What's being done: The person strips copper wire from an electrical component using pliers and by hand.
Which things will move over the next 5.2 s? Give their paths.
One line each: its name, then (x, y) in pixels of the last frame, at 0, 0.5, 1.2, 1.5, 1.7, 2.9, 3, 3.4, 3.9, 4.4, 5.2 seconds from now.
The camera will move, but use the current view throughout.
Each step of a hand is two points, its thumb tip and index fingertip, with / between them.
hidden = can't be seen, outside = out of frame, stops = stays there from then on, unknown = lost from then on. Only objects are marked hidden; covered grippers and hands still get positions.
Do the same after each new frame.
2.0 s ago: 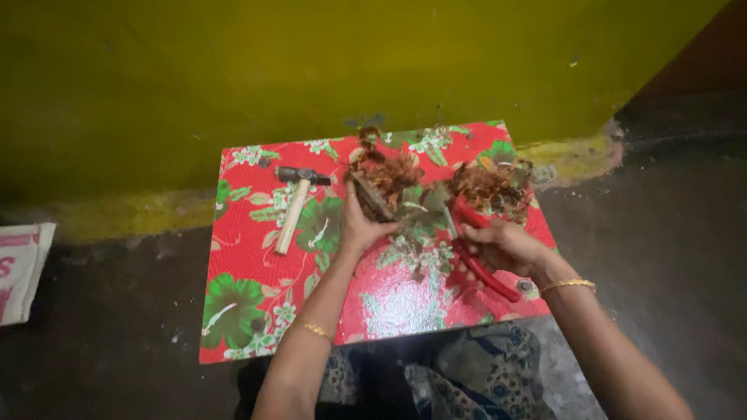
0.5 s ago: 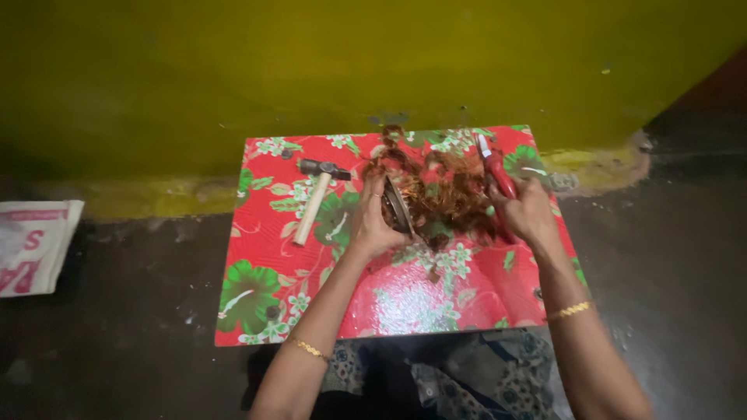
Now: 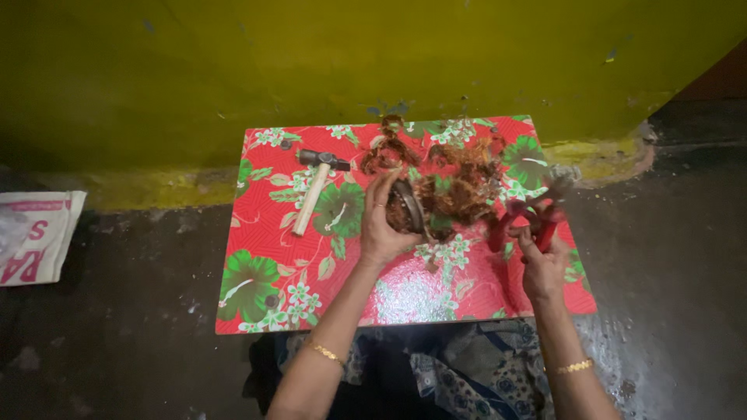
red-handled pliers: (531, 218) (497, 209) (483, 212) (474, 226) (471, 226) (482, 236) stops
round metal motor stator with copper windings: (406, 208) (392, 190) (399, 195) (399, 198) (404, 195) (410, 194) stops
left hand: (426, 235)/(395, 172) (427, 199)/(358, 177) (389, 167)/(386, 162) (390, 166)/(390, 166) (389, 162)/(388, 164) (386, 172)/(389, 182) (380, 171)/(386, 185) (370, 172)/(375, 176) (379, 170)/(381, 170) (371, 170)/(377, 171) (379, 169)/(384, 171)
right hand: (520, 232)/(526, 217) (486, 222)/(476, 223) (471, 228)/(465, 235) (467, 245)/(470, 231) (465, 248)/(472, 231) (413, 233)/(411, 210) (417, 242)/(419, 225) (415, 247)/(418, 238) (400, 215)/(408, 196) (414, 234)/(418, 230) (403, 226)/(414, 203)

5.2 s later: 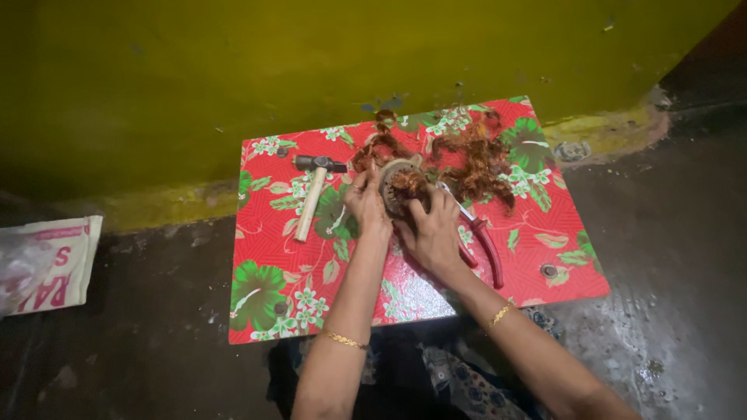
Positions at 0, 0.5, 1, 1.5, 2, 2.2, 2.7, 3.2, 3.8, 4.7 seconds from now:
left hand: (373, 168)/(378, 169) (368, 170)/(372, 170) (375, 166)/(380, 169) (368, 172)/(373, 172) (360, 178)/(364, 180) (358, 181)/(363, 182) (357, 184)/(367, 190) (361, 181)/(372, 190) (360, 178)/(371, 185) (365, 176)/(368, 178)
right hand: (399, 223)/(409, 200) (423, 224)/(424, 220) (402, 218)/(406, 189) (417, 214)/(415, 203) (415, 243)/(416, 236) (406, 220)/(424, 210) (391, 211)/(418, 188) (420, 189)/(420, 180) (414, 246)/(411, 227) (400, 216)/(405, 209)

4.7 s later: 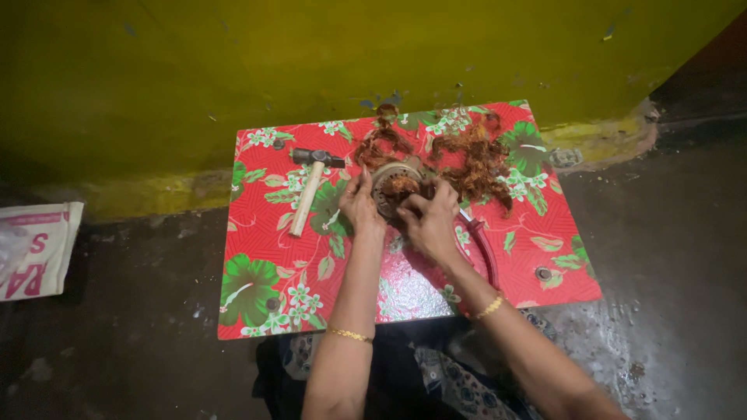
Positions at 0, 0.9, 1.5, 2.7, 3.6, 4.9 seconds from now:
red-handled pliers: (473, 230) (473, 230) (473, 230) (473, 230) (467, 222) (474, 195)
round metal motor stator with copper windings: (397, 188) (401, 191) (396, 191) (398, 198) (410, 200) (411, 198)
left hand: (364, 171)/(367, 174) (368, 167)/(373, 173) (364, 170)/(367, 172) (378, 156)/(389, 159) (403, 167)/(402, 170) (390, 168)/(401, 174)
right hand: (399, 213)/(404, 206) (406, 233)/(408, 224) (401, 262)/(399, 232) (431, 174)/(420, 167) (456, 249)/(476, 215) (473, 216)/(474, 206)

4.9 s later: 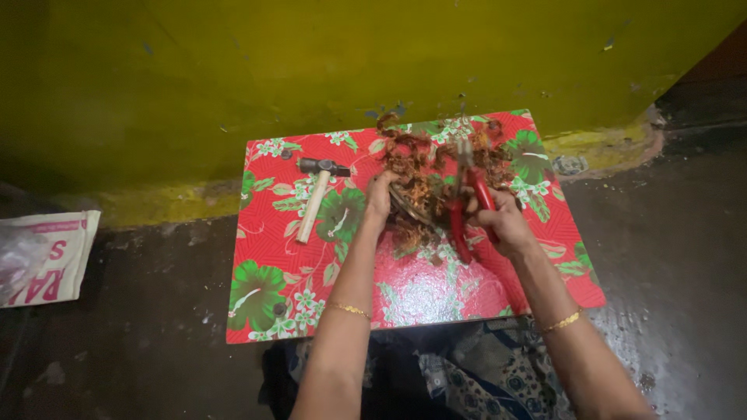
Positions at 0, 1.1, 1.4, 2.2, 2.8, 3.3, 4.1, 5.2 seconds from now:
red-handled pliers: (469, 196) (487, 207) (486, 209) (491, 212) (471, 216) (464, 213) (447, 233) (451, 225)
right hand: (472, 220)/(472, 211) (498, 173)/(485, 172) (489, 187)/(479, 183) (478, 197)/(473, 197) (439, 223)/(452, 204) (446, 229)/(447, 211) (470, 265)/(460, 248) (477, 248)/(472, 247)

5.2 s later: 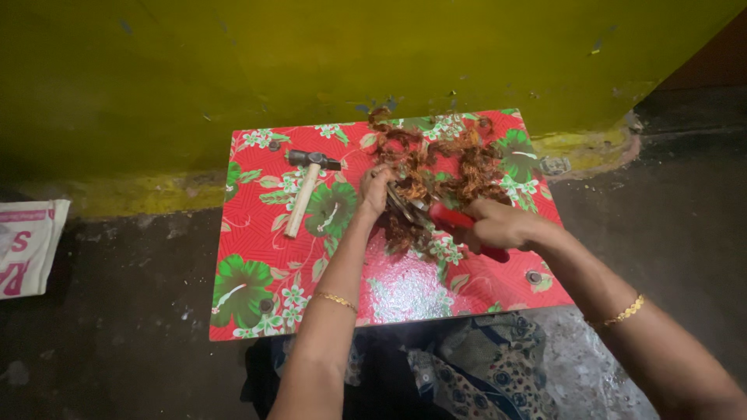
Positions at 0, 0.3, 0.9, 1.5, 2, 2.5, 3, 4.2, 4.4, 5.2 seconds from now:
red-handled pliers: (452, 222) (459, 216) (464, 209) (455, 207) (446, 206) (434, 236) (437, 230) (433, 225) (434, 239) (438, 238)
left hand: (388, 172)/(393, 179) (388, 173)/(394, 179) (390, 171)/(393, 180) (391, 170)/(395, 178) (388, 173)/(390, 182) (383, 177)/(389, 181) (381, 172)/(389, 178) (384, 181)/(387, 186) (380, 177)/(384, 181) (380, 185)/(387, 186)
right hand: (473, 245)/(467, 245) (481, 237)/(474, 236) (483, 227)/(472, 227) (480, 226)/(468, 223) (464, 224)/(461, 221) (434, 268)/(435, 265) (445, 268)/(432, 256) (454, 251)/(455, 246) (437, 273)/(438, 264) (456, 268)/(452, 241)

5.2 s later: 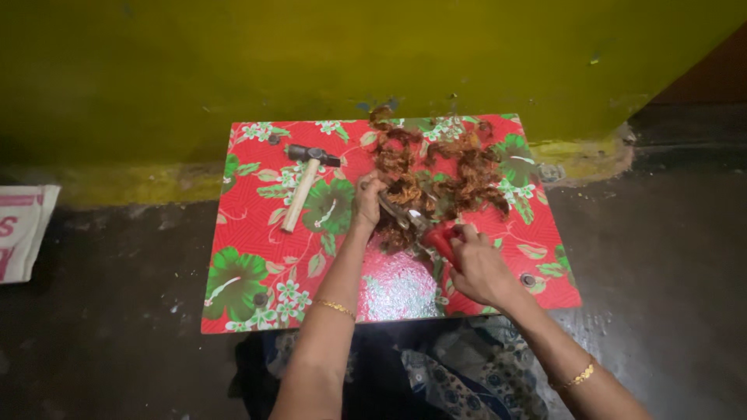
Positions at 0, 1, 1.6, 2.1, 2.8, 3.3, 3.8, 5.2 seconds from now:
red-handled pliers: (437, 237) (426, 232) (418, 248) (438, 239) (428, 234) (431, 226) (427, 234) (425, 225)
right hand: (454, 267)/(450, 241) (445, 256)/(440, 243) (428, 278)/(430, 272) (453, 258)/(431, 250) (448, 265)/(444, 236) (461, 248)/(457, 231) (433, 273)/(428, 264) (447, 252)/(444, 231)

